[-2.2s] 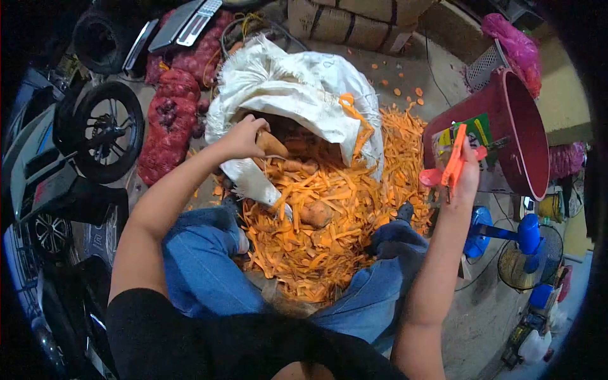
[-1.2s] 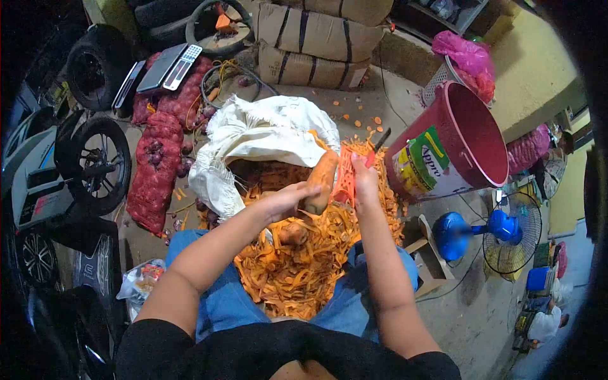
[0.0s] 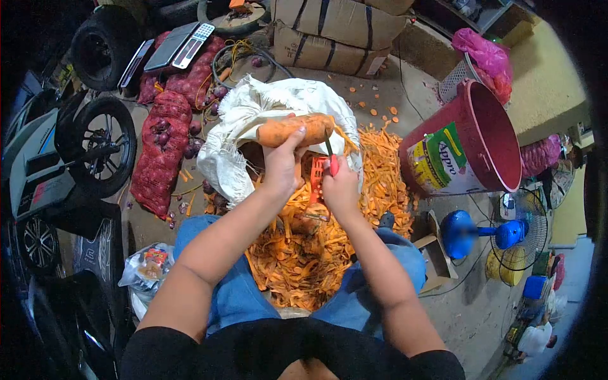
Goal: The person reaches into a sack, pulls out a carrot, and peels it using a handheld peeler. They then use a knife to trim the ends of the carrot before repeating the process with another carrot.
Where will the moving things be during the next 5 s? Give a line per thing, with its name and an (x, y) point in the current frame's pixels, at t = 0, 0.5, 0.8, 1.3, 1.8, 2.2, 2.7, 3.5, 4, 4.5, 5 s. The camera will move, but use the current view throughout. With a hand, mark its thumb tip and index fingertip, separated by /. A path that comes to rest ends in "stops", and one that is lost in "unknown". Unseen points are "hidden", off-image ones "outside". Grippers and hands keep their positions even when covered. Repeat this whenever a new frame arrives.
large carrot: (295, 130) (313, 138) (314, 142) (293, 149) (297, 151) (305, 155) (325, 175) (329, 182) (350, 212) (320, 180) (332, 197)
orange plastic peeler: (317, 184) (320, 182) (321, 184) (345, 166) (362, 164) (369, 161) (369, 157) (342, 172) (389, 153) (334, 171) (381, 141)
red-handled knife: (333, 160) (340, 154) (340, 158) (369, 145) (394, 142) (406, 141) (403, 140) (373, 151) (415, 153) (376, 150) (411, 139)
left hand: (301, 129)/(287, 117) (328, 146)/(309, 127) (327, 152)/(310, 132) (278, 128)/(299, 130) (276, 121)/(310, 129) (290, 130)/(317, 138) (317, 149)/(338, 160) (325, 161)/(342, 167) (350, 185)/(362, 198) (319, 155)/(340, 165) (336, 171)/(349, 189)
right hand: (330, 171)/(334, 166) (334, 164)/(338, 161) (333, 167)/(334, 167) (357, 142)/(350, 144) (377, 139)/(371, 142) (387, 136)/(380, 138) (389, 133)/(378, 136) (360, 146)/(355, 153) (408, 142)/(403, 152) (358, 143)/(352, 148) (400, 134)/(394, 142)

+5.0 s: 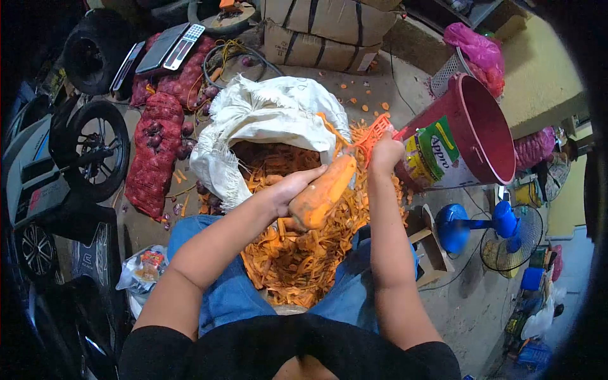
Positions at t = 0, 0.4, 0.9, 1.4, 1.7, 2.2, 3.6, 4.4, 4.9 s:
large carrot: (323, 193) (310, 176) (332, 196) (324, 191) (314, 169) (319, 180) (339, 204) (311, 164) (330, 198)
orange plastic peeler: (371, 136) (328, 156) (392, 139) (372, 137) (342, 152) (383, 137) (391, 139) (352, 141) (379, 136)
red-handled knife: (402, 133) (370, 135) (422, 138) (401, 134) (379, 136) (415, 133) (418, 137) (387, 131) (407, 134)
left hand: (326, 168)/(340, 185) (311, 153)/(326, 163) (331, 169)/(344, 183) (325, 163)/(339, 178) (314, 147)/(332, 158) (321, 157)/(335, 170) (339, 178)/(348, 189) (307, 143)/(326, 152) (330, 170)/(342, 186)
right hand: (390, 128)/(384, 136) (353, 129)/(346, 136) (410, 130)/(405, 135) (391, 127)/(387, 131) (365, 129)/(358, 132) (399, 125)/(391, 130) (409, 127)/(402, 132) (375, 121)/(366, 125) (398, 128)/(391, 134)

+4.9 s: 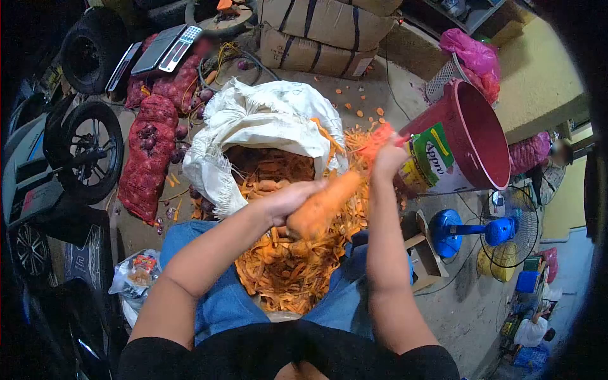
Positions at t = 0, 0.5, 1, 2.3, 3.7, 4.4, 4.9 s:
large carrot: (324, 205) (301, 177) (324, 203) (302, 180) (326, 219) (299, 181) (312, 189)
orange plastic peeler: (374, 142) (318, 166) (370, 141) (360, 144) (366, 143) (311, 169) (377, 145)
red-handled knife: (402, 141) (359, 142) (399, 138) (398, 136) (393, 142) (346, 150) (406, 141)
left hand: (324, 177)/(336, 193) (302, 154)/(319, 161) (325, 175)/(337, 190) (308, 159)/(322, 170) (329, 185)/(341, 203) (300, 153)/(319, 160) (313, 167)/(328, 177)
right hand: (393, 134)/(386, 141) (343, 134)/(336, 139) (391, 132)/(384, 137) (382, 128)/(372, 132) (383, 134)/(378, 141) (334, 139)/(327, 145) (393, 133)/(385, 140)

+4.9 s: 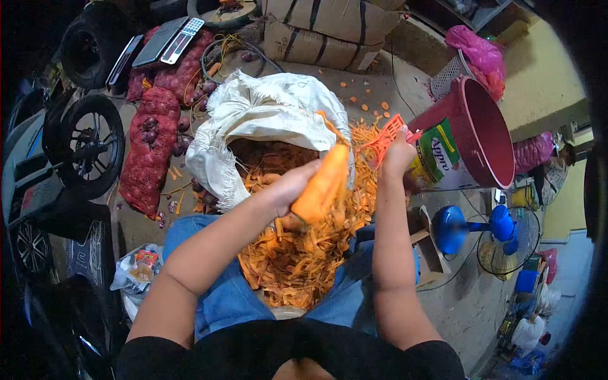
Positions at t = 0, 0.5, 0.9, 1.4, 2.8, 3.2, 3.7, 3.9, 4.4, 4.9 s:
large carrot: (321, 184) (308, 168) (297, 156) (295, 164) (305, 155) (307, 175) (293, 150) (297, 150) (306, 171) (290, 155)
orange plastic peeler: (386, 140) (336, 184) (324, 186) (343, 172) (332, 215) (347, 178) (328, 212) (329, 212) (332, 201) (328, 194)
red-handled knife: (415, 137) (363, 164) (343, 162) (376, 151) (322, 183) (320, 183) (316, 183) (317, 184) (332, 172) (330, 167)
left hand: (323, 162)/(337, 172) (307, 145)/(325, 154) (301, 140)/(306, 134) (292, 140)/(313, 150) (302, 139)/(319, 146) (306, 152)/(323, 161) (284, 130)/(304, 141) (287, 131)/(308, 143) (306, 146)/(323, 156) (284, 135)/(304, 145)
right hand: (402, 128)/(393, 135) (354, 154)/(351, 160) (331, 160)/(333, 167) (362, 142)/(354, 152) (334, 182)/(341, 178) (352, 162)/(359, 162) (327, 187)/(330, 182) (327, 188)/(332, 183) (335, 176)/(343, 173) (336, 173)/(340, 169)

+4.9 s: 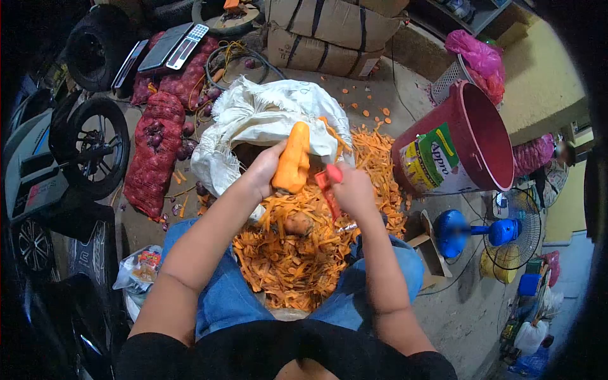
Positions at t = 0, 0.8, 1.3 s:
large carrot: (293, 159) (309, 173) (311, 181)
orange plastic peeler: (329, 197) (331, 194) (342, 185)
red-handled knife: (331, 170) (332, 168) (352, 161)
left hand: (287, 140)/(306, 149) (304, 152)/(321, 163) (303, 161)/(319, 172)
right hand: (336, 175)/(340, 172) (339, 176)/(344, 174) (353, 170)/(355, 173)

